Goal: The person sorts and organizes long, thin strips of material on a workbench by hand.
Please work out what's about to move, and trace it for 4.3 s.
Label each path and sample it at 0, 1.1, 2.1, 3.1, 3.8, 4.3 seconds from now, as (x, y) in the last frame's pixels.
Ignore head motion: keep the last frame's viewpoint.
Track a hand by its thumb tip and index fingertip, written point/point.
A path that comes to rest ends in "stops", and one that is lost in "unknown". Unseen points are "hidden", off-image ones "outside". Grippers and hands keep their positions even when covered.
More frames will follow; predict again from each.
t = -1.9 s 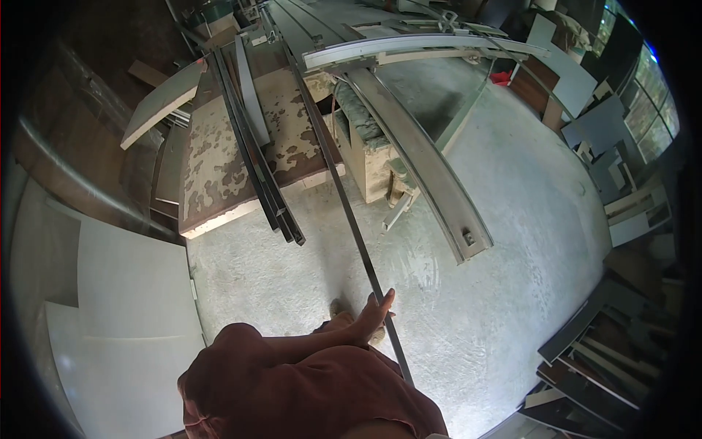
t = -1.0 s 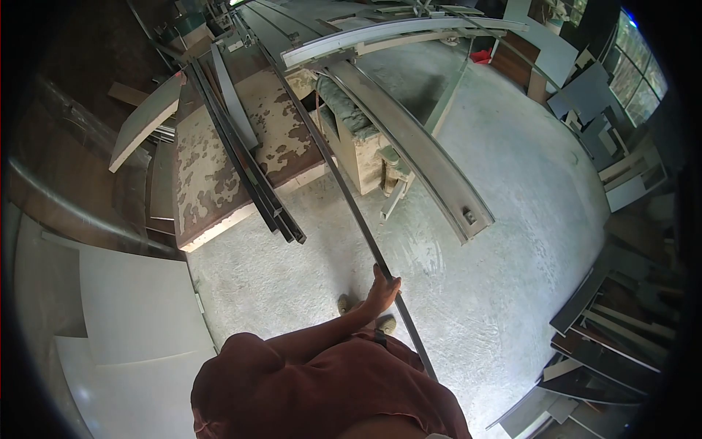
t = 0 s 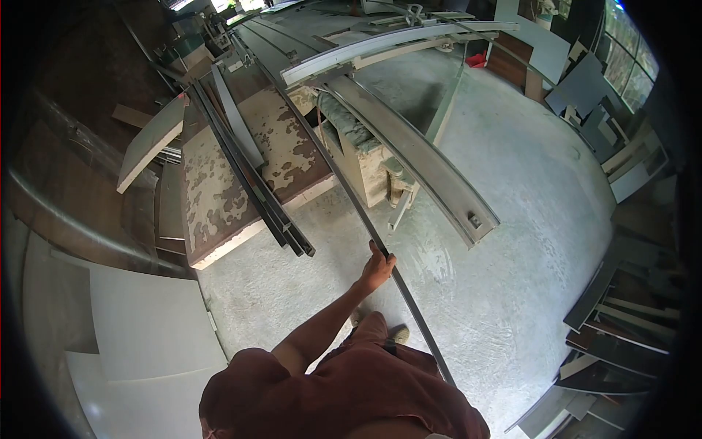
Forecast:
long thin dark strip: (346, 184) (344, 172) (329, 158) (323, 147) (320, 144) (317, 135)
left hand: (389, 263)/(386, 256) (380, 223)/(358, 217) (364, 195)/(337, 181) (352, 189)/(336, 165) (348, 183)/(333, 160) (344, 178)/(328, 155)
right hand: (450, 413)/(453, 409) (462, 390)/(458, 389) (456, 372)/(455, 371) (444, 363)/(443, 361) (439, 356)/(438, 353) (435, 347)/(431, 346)

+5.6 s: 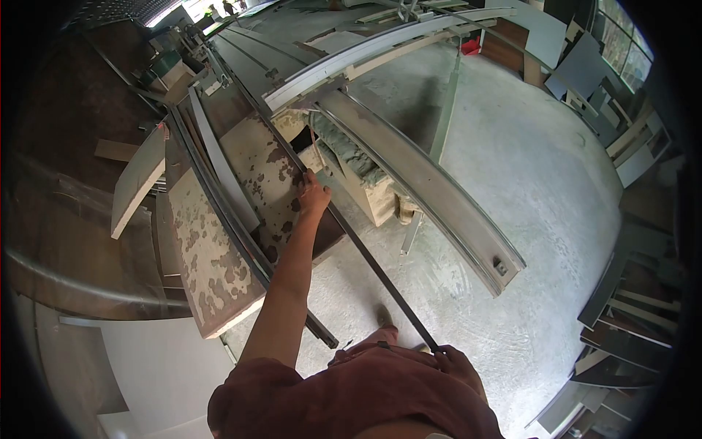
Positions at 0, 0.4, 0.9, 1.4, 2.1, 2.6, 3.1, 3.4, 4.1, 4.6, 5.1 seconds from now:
long thin dark strip: (292, 155) (281, 143) (275, 129) (277, 119) (279, 128) (292, 138) (340, 192) (348, 195) (340, 183) (321, 160) (295, 124)
left hand: (324, 186)/(307, 169) (314, 175)/(297, 159) (308, 164)/(292, 148) (309, 156)/(291, 144) (331, 190)/(308, 177) (334, 186)/(317, 170) (327, 173)/(312, 158) (323, 167)/(309, 151) (320, 161)/(307, 149) (315, 155)/(300, 142) unknown
right hand: (437, 355)/(437, 353) (422, 337)/(422, 334) (417, 309)/(415, 309) (413, 296)/(407, 295) (406, 287)/(401, 288) (404, 275)/(401, 276) (394, 254)/(392, 257) (393, 243)/(391, 251) (401, 238)/(393, 244) (390, 230)/(384, 235) (372, 216)/(367, 220)

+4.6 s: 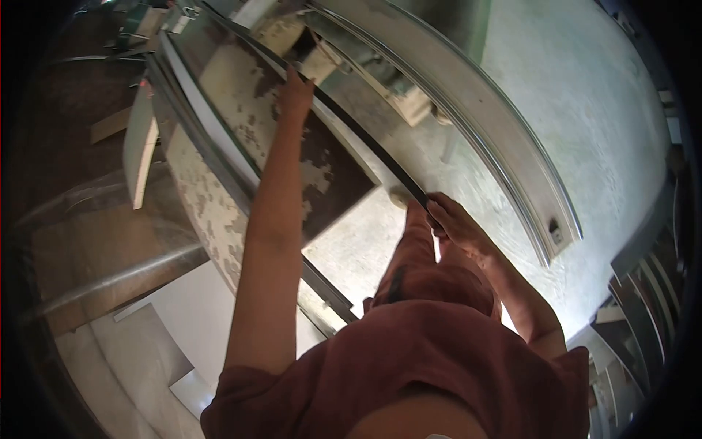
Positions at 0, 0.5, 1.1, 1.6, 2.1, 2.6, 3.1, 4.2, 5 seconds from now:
long thin dark strip: (318, 94) (265, 56) (235, 46) (214, 44) (218, 46) (204, 36) (198, 32) (190, 15) (192, 11)
right hand: (430, 203)/(421, 203) (404, 184)/(397, 184) (362, 138)/(359, 150) (333, 120)/(332, 136) (335, 120)/(340, 120) (311, 122)/(297, 95) (293, 101)/(279, 81) (246, 58)/(237, 46) (218, 38)/(232, 43)

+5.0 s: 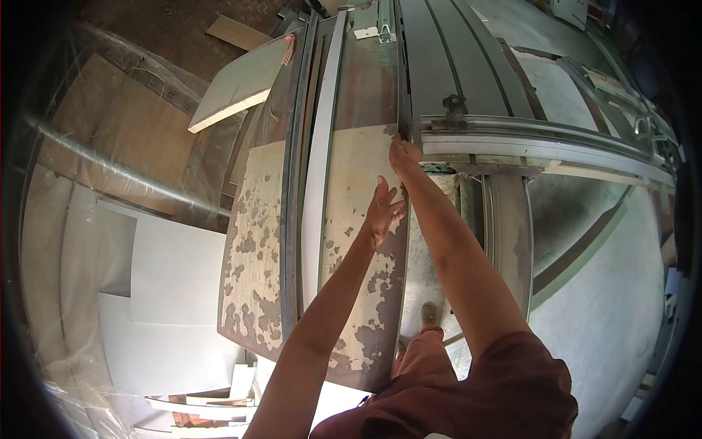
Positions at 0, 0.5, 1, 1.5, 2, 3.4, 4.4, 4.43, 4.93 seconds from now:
long thin dark strip: (399, 68) (401, 61) (401, 46) (399, 25) (418, 21) (437, 164) (330, 211) (328, 212) (318, 222)
long thin dark strip: (287, 176) (287, 176) (287, 176) (287, 176) (287, 176) (253, 323) (232, 358) (229, 366) (248, 399)
left hand: (379, 178)/(384, 183) (385, 163)/(396, 170) (359, 185)/(377, 189) (305, 257)/(334, 245) (282, 349)/(291, 328) (295, 407)/(292, 395) (267, 416)/(257, 400) (263, 419)/(251, 403) outside
right hand: (394, 134)/(398, 146) (397, 120)/(402, 129) (395, 112)/(412, 108) (400, 78)/(401, 84) (422, 90)/(426, 98) outside (298, 410)/(312, 394) (298, 410)/(313, 393) outside/(299, 434)

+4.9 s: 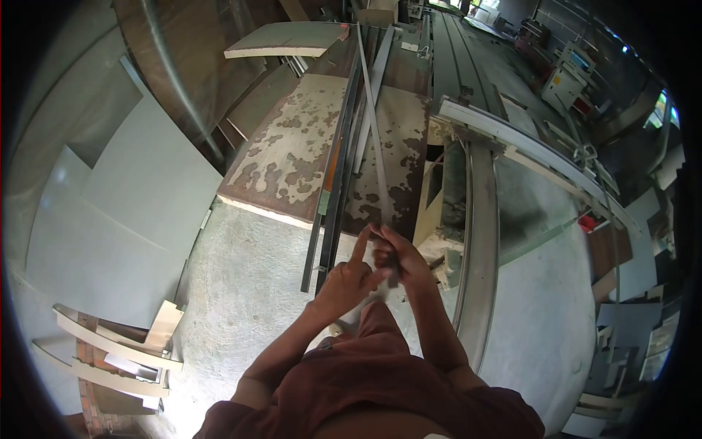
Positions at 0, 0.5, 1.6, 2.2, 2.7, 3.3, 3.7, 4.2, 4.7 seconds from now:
long thin dark strip: (375, 132) (393, 184) (378, 244) (399, 264) (407, 262) (413, 261) (404, 276) (398, 272) (386, 271)
left hand: (381, 272)/(361, 229) (381, 196)/(386, 208) (389, 370)/(383, 369) (392, 404)/(386, 399) (408, 373)/(396, 361) (428, 351)/(410, 335) (425, 352)/(417, 341) (427, 356)/(408, 338) (407, 352)/(385, 323)
right hand: (388, 226)/(371, 227) (431, 367)/(415, 357) outside outside outside outside outside outside outside

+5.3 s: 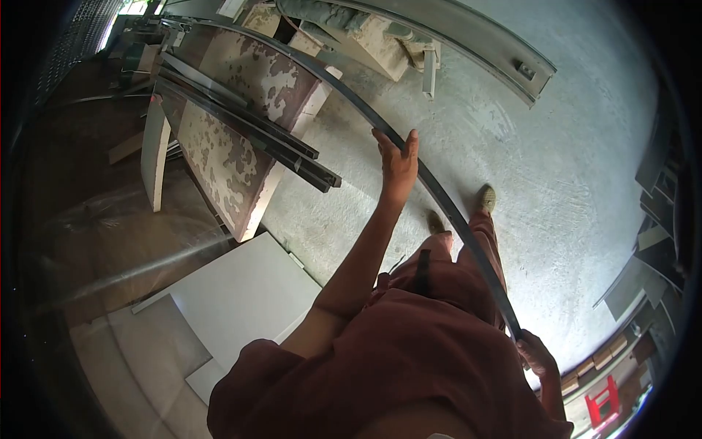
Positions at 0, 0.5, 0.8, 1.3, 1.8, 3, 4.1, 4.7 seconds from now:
long thin dark strip: (373, 116) (357, 103) (351, 107) (323, 112) (369, 82) (304, 28) (252, 10) (232, 7)
left hand: (413, 133)/(384, 127) (410, 129)/(377, 127) (401, 134)/(372, 125) (376, 125)/(334, 128) (436, 177)/(406, 171) (403, 85)/(412, 93) (320, 30)/(316, 43) (284, 27)/(275, 38)
right hand: (519, 340)/(514, 346) (527, 345)/(524, 351) (534, 351)/(530, 356) (512, 317)/(510, 323) (507, 197)/(504, 208) (376, 64)/(379, 85) (300, 24)/(302, 38) (268, 20)/(270, 32)

